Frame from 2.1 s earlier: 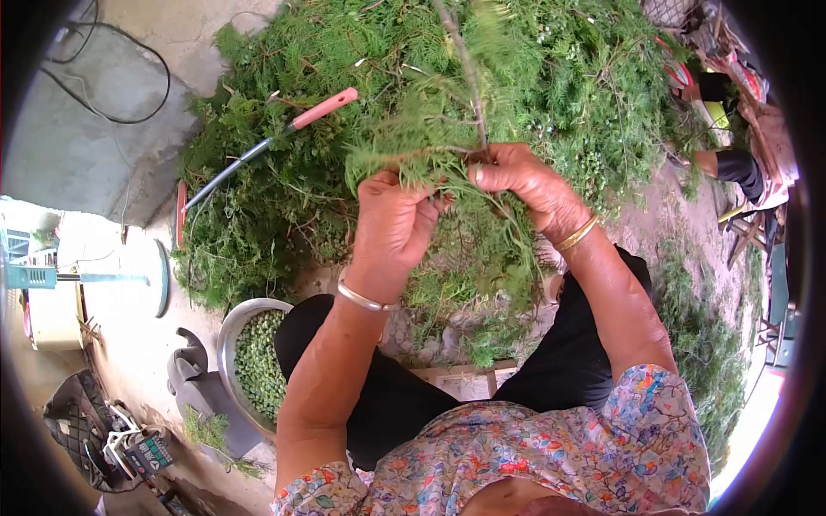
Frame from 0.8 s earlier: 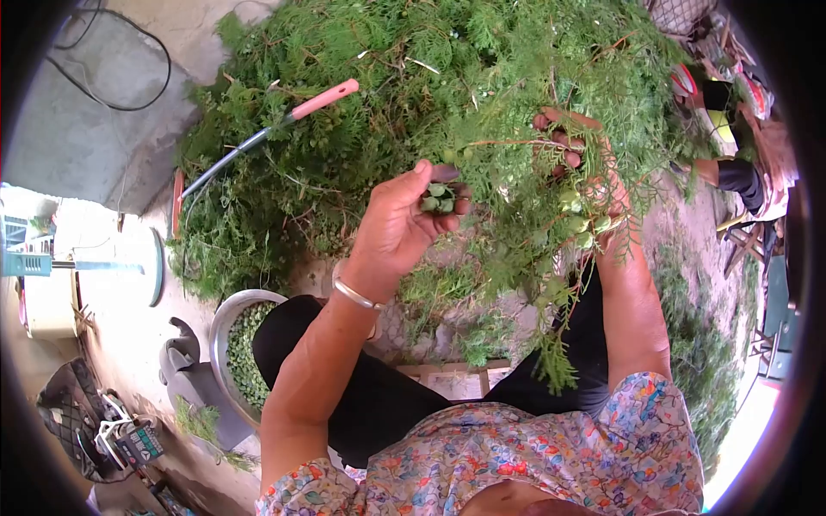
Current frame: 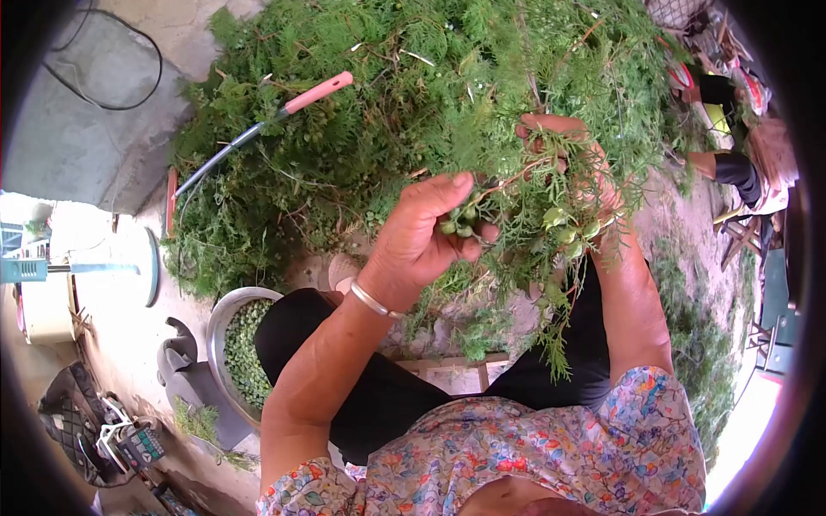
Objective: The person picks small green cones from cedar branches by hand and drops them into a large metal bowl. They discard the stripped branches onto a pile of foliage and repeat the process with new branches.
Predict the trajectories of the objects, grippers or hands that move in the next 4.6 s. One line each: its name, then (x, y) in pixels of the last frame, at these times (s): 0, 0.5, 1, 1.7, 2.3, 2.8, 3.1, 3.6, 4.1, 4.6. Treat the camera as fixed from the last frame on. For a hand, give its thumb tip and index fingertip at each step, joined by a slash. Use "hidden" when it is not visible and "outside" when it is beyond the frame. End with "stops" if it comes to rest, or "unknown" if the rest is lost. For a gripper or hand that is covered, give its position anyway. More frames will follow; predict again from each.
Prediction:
leafy cedar branch: (539, 161) (538, 157) (556, 147) (545, 156) (548, 145) (568, 138) (490, 136) (480, 149) (474, 151) (511, 173)
handful of green cones: (457, 222) (445, 228) (405, 207) (437, 215) (446, 232) (408, 207) (413, 195) (340, 202) (278, 210) (221, 219)
left hand: (460, 174)/(479, 179) (474, 194)/(470, 196) (395, 163)/(416, 180) (432, 164)/(453, 189) (459, 191)/(470, 211) (411, 166)/(436, 181) (416, 145)/(434, 153) (439, 203)/(450, 157) (438, 178)/(433, 157) (214, 201)/(218, 171)
right hand: (558, 140)/(530, 122) (546, 109)/(530, 108) (565, 103)/(554, 98) (550, 106)/(532, 117) (553, 98)/(559, 111) (577, 94)/(569, 96) (489, 141)/(486, 142) (460, 166)/(465, 169) (468, 168)/(460, 160) (525, 116)/(527, 128)

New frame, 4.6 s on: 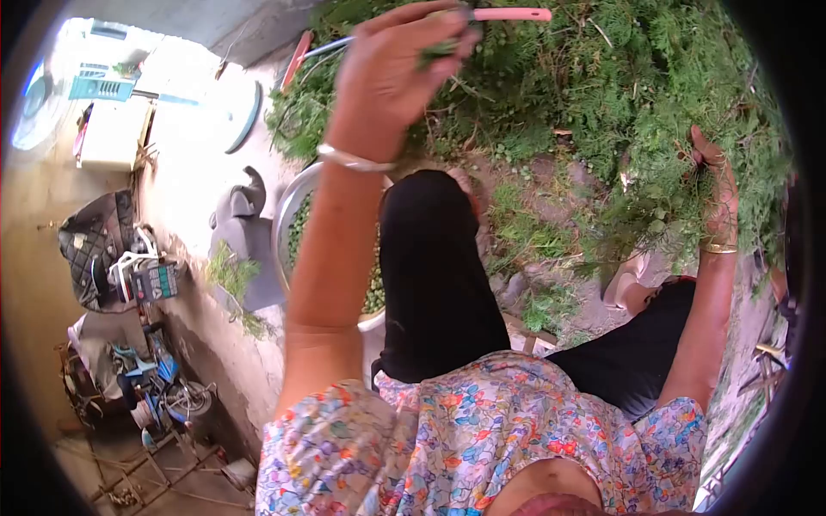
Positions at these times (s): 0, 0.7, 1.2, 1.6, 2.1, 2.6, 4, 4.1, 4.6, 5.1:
leafy cedar branch: (671, 168) (688, 157) (691, 158) (697, 153) (694, 152) (692, 163) (697, 164) (700, 161) (726, 175) (707, 183)
handful of green cones: hidden hidden hidden hidden (626, 181) hidden (664, 216) (663, 219) (643, 232) (647, 184)
left hand: (451, 29)/(453, 11) (368, 151)/(370, 149) (668, 145)/(664, 147) (663, 152)/(663, 151) (650, 161)/(659, 157) (673, 149)/(673, 181) (672, 248)/(671, 237) (671, 247)/(669, 242) (652, 235)/(656, 241) (655, 152)/(665, 172)
right hand: (700, 130)/(697, 140) (699, 132)/(688, 138) (713, 129)/(702, 134) (720, 157)/(696, 129) (700, 127)/(699, 136) (695, 131)/(689, 149) (694, 144)/(696, 162) (698, 142)/(700, 160) (739, 152)/(737, 164) (718, 148)/(706, 155)

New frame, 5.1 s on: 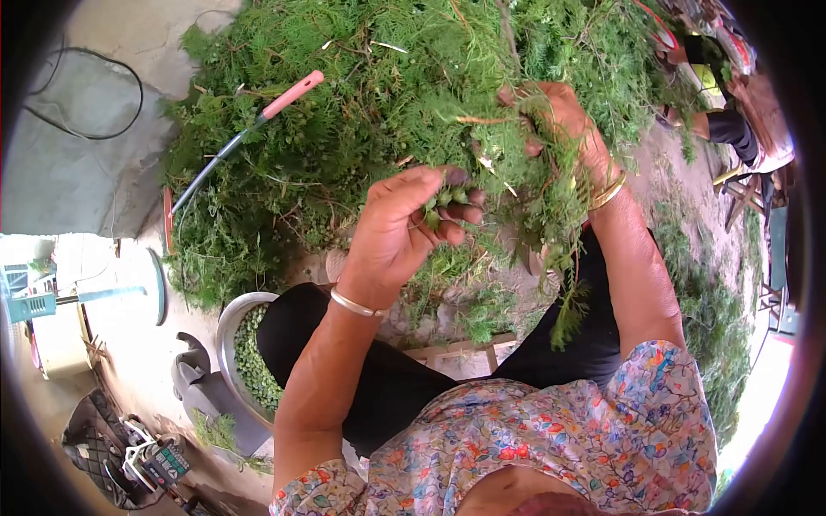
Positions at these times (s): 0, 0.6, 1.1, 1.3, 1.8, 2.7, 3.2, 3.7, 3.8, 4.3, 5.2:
leafy cedar branch: (529, 135) (482, 132) (522, 112) (525, 111) (520, 126) (549, 119) (554, 114) (564, 113) (570, 113) (554, 118) (575, 123)
handful of green cones: hidden hidden hidden hidden hidden hidden hidden hidden (511, 253) (490, 235) (448, 200)
left hand: (430, 169)/(463, 172) (500, 195)/(497, 190) (429, 176)/(464, 178) (411, 163)/(465, 167) (421, 170)/(449, 159) (266, 298)/(254, 278) (536, 221)/(534, 169) (524, 247)/(518, 254) (518, 238)/(516, 250) (527, 224)/(528, 202) (456, 170)/(460, 173)
right hand: (518, 92)/(515, 105) (468, 113)/(477, 126) (511, 68)/(516, 85) (524, 73)/(510, 79) (514, 84)/(493, 91) (560, 64)/(534, 63) (565, 61)/(548, 62) (583, 55)/(564, 56) (592, 55)/(578, 58) (563, 66)/(553, 69) (563, 63)/(529, 66)

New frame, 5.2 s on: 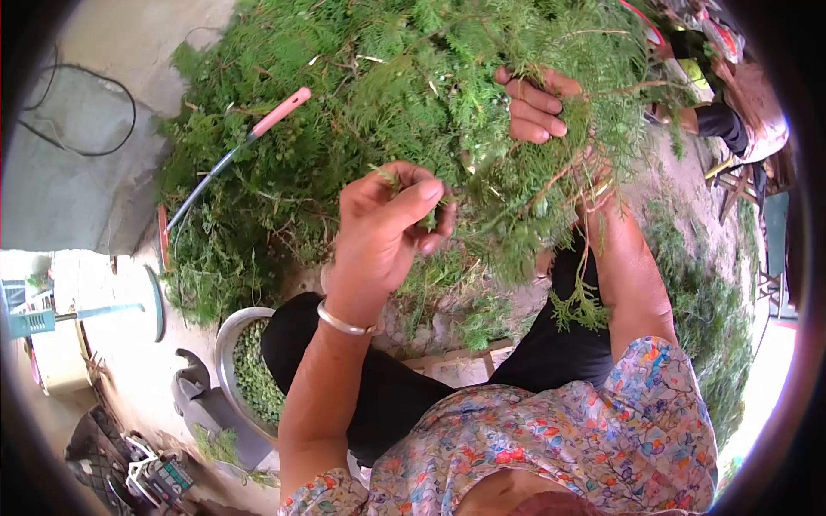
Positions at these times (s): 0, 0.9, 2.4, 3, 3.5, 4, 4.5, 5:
leafy cedar branch: (555, 129) (567, 143) (552, 151) (578, 146) (565, 152) (518, 151) (566, 134) (572, 138)
handful of green cones: (430, 213) (419, 206) (471, 249) (445, 249) (218, 359) hidden hidden hidden
left hand: (436, 184)/(441, 186) (429, 172)/(432, 174) (499, 211)/(496, 220) (437, 210)/(466, 216) (205, 338)/(211, 330) (204, 382)/(209, 378) (476, 179)/(480, 164) (526, 194)/(493, 179)
right hand: (540, 70)/(506, 76) (544, 82)/(518, 100) (541, 113)/(537, 129) (593, 85)/(590, 95) (566, 79)/(570, 97) (533, 90)/(541, 101) (554, 61)/(544, 78) (558, 79)/(521, 83)

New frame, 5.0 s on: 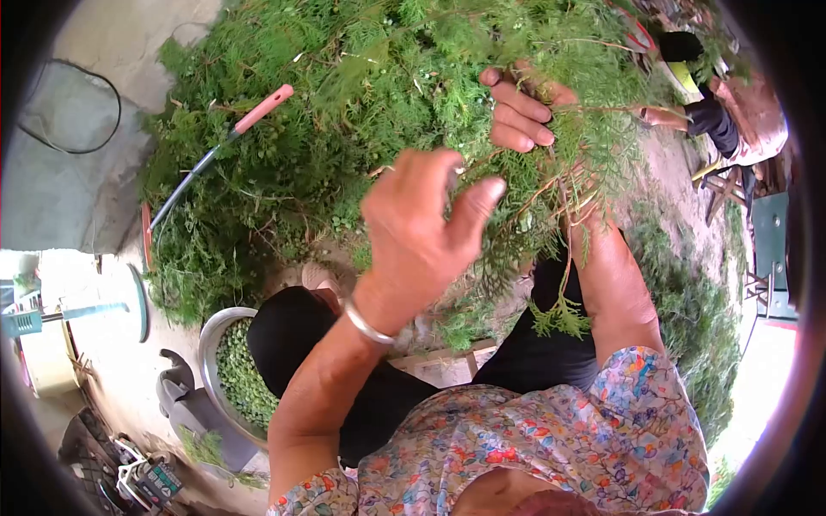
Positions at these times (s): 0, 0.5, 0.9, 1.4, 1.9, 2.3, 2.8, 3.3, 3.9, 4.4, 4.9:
leafy cedar branch: (549, 135) (482, 142) (466, 172) (442, 157) (451, 136) (458, 124) (457, 132) (458, 131) (455, 130) (461, 127) (448, 136)
left hand: (500, 191)/(467, 176) (469, 189)/(454, 181) (440, 201)/(413, 201) (410, 196)/(407, 170) (394, 185)/(398, 171) (367, 155)/(357, 123) (416, 167)/(407, 148) (423, 202)/(415, 204) (419, 177)/(419, 182) (393, 167)/(396, 174) (429, 169)/(427, 171)
right hand: (535, 77)/(497, 80) (486, 90)/(446, 103) (457, 137)/(446, 153) (454, 151)/(458, 161) (473, 119)/(471, 130) (483, 109)/(479, 122) (474, 117)/(487, 131) (478, 107)/(486, 121) (468, 114)/(467, 120) (479, 102)/(475, 109) (458, 123)/(459, 130)

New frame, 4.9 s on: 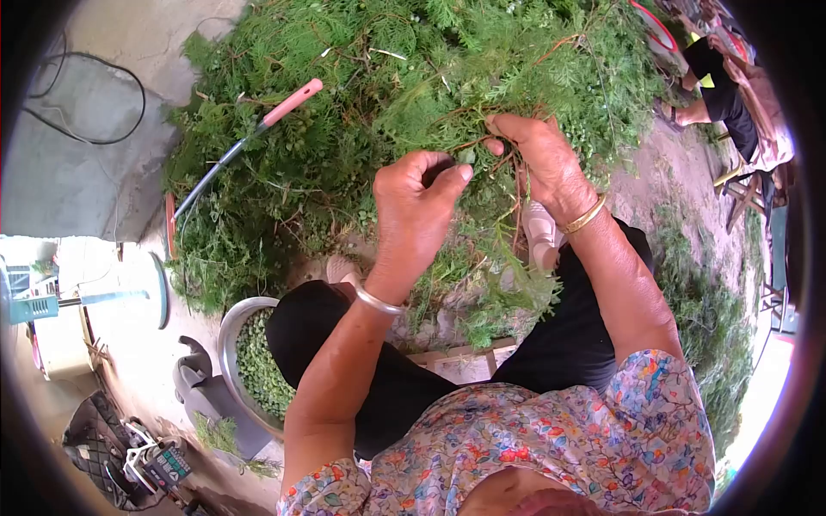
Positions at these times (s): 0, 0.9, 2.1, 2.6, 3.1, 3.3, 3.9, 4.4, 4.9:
leafy cedar branch: (480, 135) (504, 120) (494, 120) (501, 117) (499, 128) (502, 130) (518, 115) (482, 131) (478, 137)
handful of green cones: hidden (436, 212) hidden (436, 211) (445, 199) (444, 199) (438, 202) hidden hidden
left hand: (462, 167)/(459, 168) (436, 171)/(444, 178) (496, 196)/(495, 183) (451, 161)/(460, 177) (458, 161)/(468, 164) (481, 177)/(476, 184) (452, 181)/(461, 188) (463, 170)/(456, 182) (468, 174)/(455, 179)
right hand: (490, 123)/(491, 130) (535, 94)/(537, 112) (508, 98)/(509, 110) (522, 91)/(526, 97) (509, 107)/(511, 112) (511, 118)/(509, 126) (535, 101)/(533, 108) (479, 110)/(489, 128) (463, 163)/(487, 167)

